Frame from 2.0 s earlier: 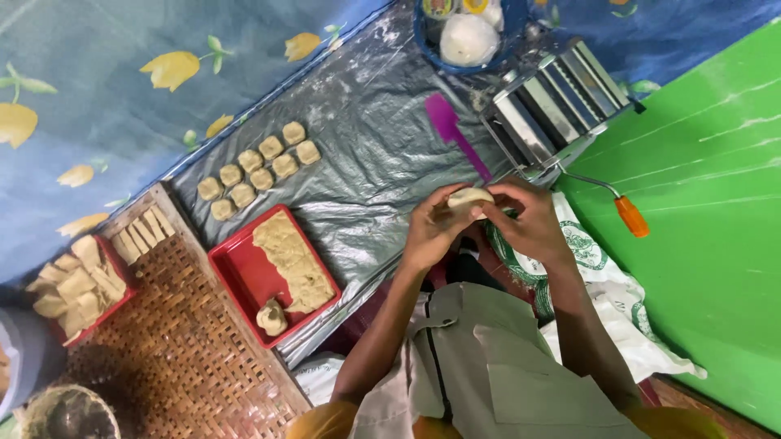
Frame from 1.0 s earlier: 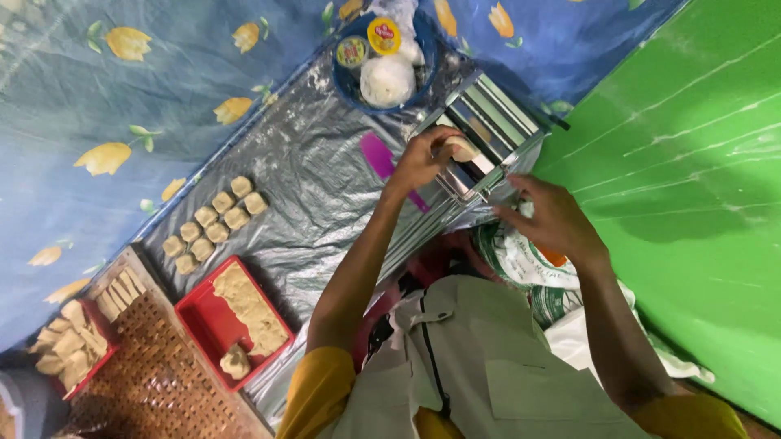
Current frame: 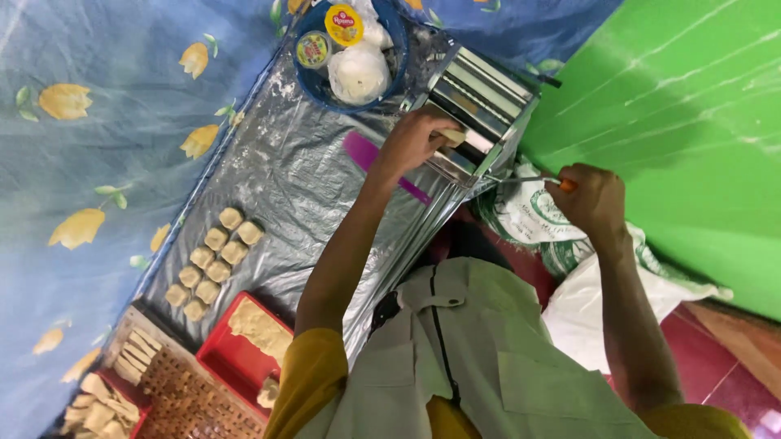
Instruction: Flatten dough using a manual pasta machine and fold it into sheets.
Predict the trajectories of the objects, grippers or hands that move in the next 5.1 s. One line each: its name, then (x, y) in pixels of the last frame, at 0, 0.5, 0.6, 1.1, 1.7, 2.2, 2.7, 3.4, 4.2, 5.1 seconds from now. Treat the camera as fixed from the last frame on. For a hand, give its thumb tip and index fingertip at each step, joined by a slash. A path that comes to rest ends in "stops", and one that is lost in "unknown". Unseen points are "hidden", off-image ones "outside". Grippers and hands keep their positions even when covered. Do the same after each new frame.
pale dough piece: (451, 137) (448, 135) (446, 135) (432, 120) stops
pasta machine crank with orange handle: (563, 184) (520, 188) (506, 197) (481, 223) (483, 222) (469, 226) (497, 248) (506, 239) (510, 209) (484, 210)
left hand: (448, 137)/(457, 126) (443, 140)/(451, 134) (442, 138)/(449, 130) (405, 131)/(394, 135) (386, 135)/(409, 127) (375, 134)/(407, 127) (411, 122)/(412, 143) (419, 123)/(416, 144) (403, 123)/(413, 131) (396, 137)/(409, 130)
right hand: (544, 181)/(564, 187) (516, 187)/(522, 189) (498, 194)/(510, 205) (478, 239)/(490, 241) (471, 231)/(501, 247) (461, 222)/(472, 250) (469, 209)/(471, 232) (479, 191)/(483, 215) (501, 223)/(502, 207) (478, 219)/(490, 218)

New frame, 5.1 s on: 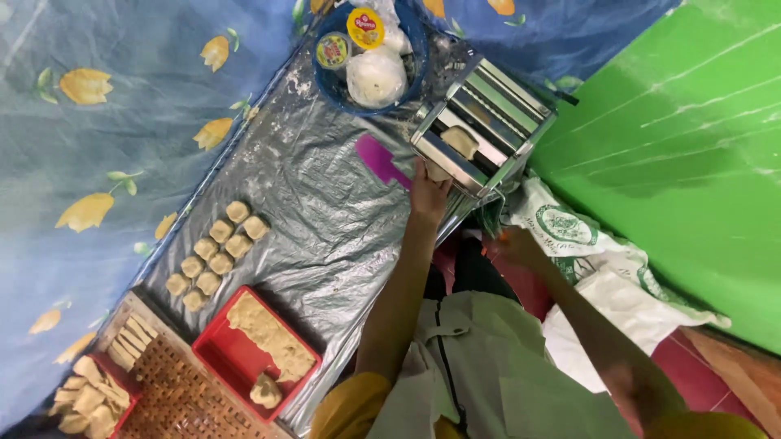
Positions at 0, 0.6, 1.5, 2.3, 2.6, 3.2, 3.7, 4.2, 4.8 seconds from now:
pale dough piece: (454, 146) (446, 172) (459, 177) (456, 170) (464, 166) (462, 176) (466, 180) (450, 211) (395, 244)
pasta machine crank with orange handle: (500, 235) (553, 235) (538, 201) (597, 180) (555, 181) (585, 193) (597, 159) (602, 171) (602, 171)
left hand: (417, 159)/(430, 153) (433, 177)/(429, 178) (438, 190)/(438, 189) (428, 187)/(428, 187) (445, 182)/(439, 184) (437, 189)/(437, 192) (431, 196)/(436, 192) (416, 232)/(422, 224) (338, 300)/(345, 292)
right hand: (495, 244)/(506, 243) (552, 241)/(556, 255) (534, 229)/(538, 237) (599, 187)/(600, 199) (557, 189)/(555, 197) (598, 201)/(589, 209) (605, 157)/(609, 142) (476, 201)/(450, 229) (430, 187)/(411, 197)

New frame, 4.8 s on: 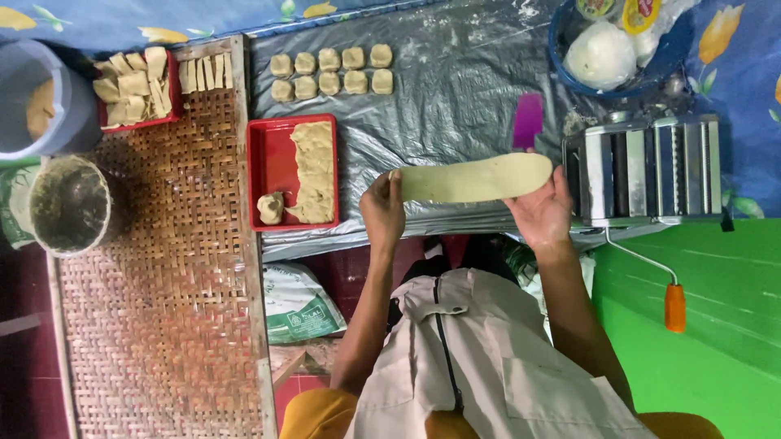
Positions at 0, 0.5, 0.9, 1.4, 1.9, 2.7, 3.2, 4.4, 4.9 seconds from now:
pale dough piece: (473, 179) (460, 170) (434, 167) (430, 167) (446, 173) (447, 179) (442, 179) (419, 163) (433, 186)
left hand: (398, 170)/(405, 172) (407, 163)/(421, 164) (425, 168)/(443, 167) (416, 165)/(422, 160) (421, 175)/(416, 165) (443, 181)/(428, 172) (438, 186)/(429, 169) (422, 176)/(432, 165) (422, 179)/(436, 177)
right hand: (546, 166)/(519, 160) (503, 159)/(498, 155) (443, 179)/(439, 154) (485, 180)/(476, 178) (491, 147)/(469, 145) (460, 165)/(453, 158) (453, 167)/(442, 158) (425, 188)/(426, 158) (423, 188)/(432, 151)

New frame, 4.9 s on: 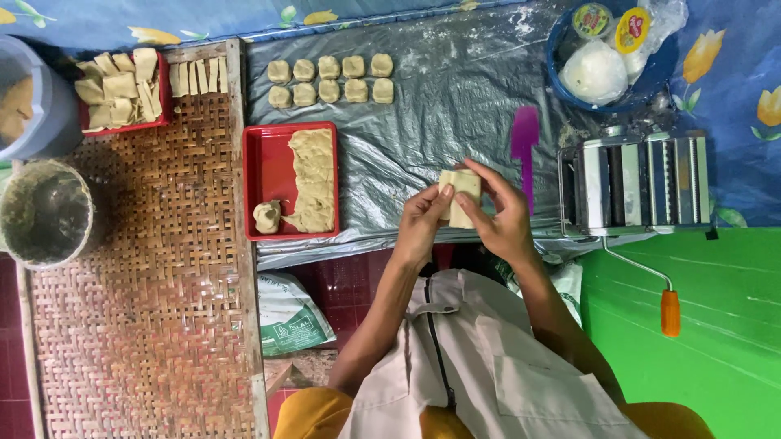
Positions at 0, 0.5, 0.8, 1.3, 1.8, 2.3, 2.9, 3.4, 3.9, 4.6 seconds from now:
left hand: (446, 188)/(459, 186) (468, 198)/(466, 189) (474, 204)/(464, 192) (450, 189)/(446, 183) (451, 198)/(444, 183) (462, 196)/(446, 180) (461, 195)/(450, 192) (455, 193)/(445, 187) (463, 198)/(446, 175) (446, 189)/(441, 178)
right hand: (453, 198)/(462, 161) (467, 191)/(479, 161) (466, 179)/(460, 176) (465, 193)/(469, 170) (471, 190)/(477, 165) (466, 189)/(470, 168) (466, 195)/(475, 173) (467, 194)/(467, 172) (477, 186)/(471, 179) (482, 184)/(471, 179)

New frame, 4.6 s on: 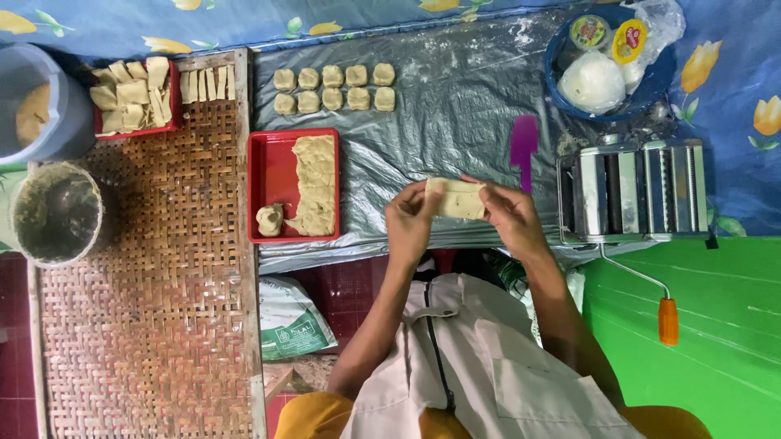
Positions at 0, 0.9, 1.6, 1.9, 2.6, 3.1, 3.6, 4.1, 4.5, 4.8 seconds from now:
pale dough piece: (456, 199) (458, 195) (459, 190) (457, 193) (491, 206) (585, 229) (658, 248) (668, 253) (675, 240) (690, 207)
left hand: (442, 190)/(438, 180) (431, 190)/(433, 177) (444, 193)/(433, 177) (452, 198)/(435, 182) (488, 207)/(477, 196) (574, 219)/(569, 206) (659, 249)/(638, 223) (670, 255)/(654, 236) (672, 243)/(648, 218) (648, 228)/(632, 210)
right hand: (477, 186)/(467, 181) (473, 193)/(471, 179) (474, 192)/(473, 176) (459, 201)/(465, 180) (481, 221)/(491, 195) (582, 242)/(595, 220) (659, 261)/(674, 243) (681, 261)/(689, 249) (691, 245)/(694, 239) (697, 209)/(701, 203)

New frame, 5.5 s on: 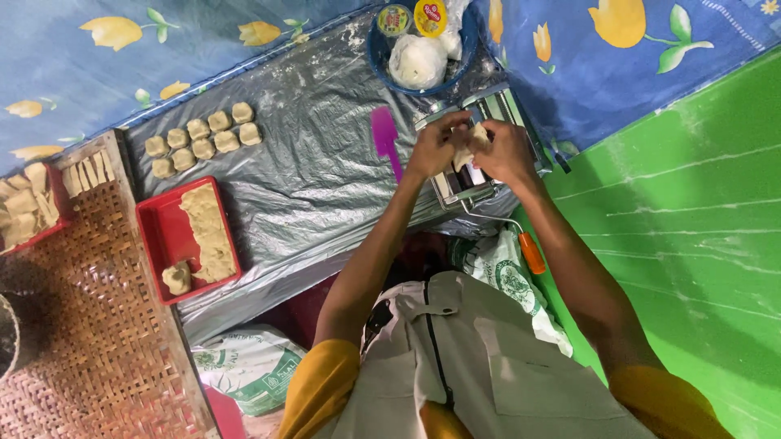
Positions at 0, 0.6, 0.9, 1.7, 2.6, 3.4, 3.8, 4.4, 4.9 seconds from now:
pasta machine crank with orange handle: (526, 240) (528, 238) (523, 236) (499, 251) (508, 233) (508, 226) (477, 232) (441, 258) (479, 253)
left hand: (459, 129)/(472, 113) (468, 137)/(481, 131) (472, 135)/(482, 130) (470, 131)/(480, 127) (461, 122)/(473, 120) (424, 143)/(434, 165) (427, 141)/(440, 162) (425, 151)/(444, 149) (425, 159)/(437, 158)
right hand: (472, 155)/(478, 140) (512, 239)/(533, 219) (511, 229)/(520, 237) (488, 244)/(498, 259) (502, 223)/(513, 241) (502, 222)/(510, 239) (473, 233)/(478, 248) (432, 253)/(448, 275) (468, 247)/(480, 264)

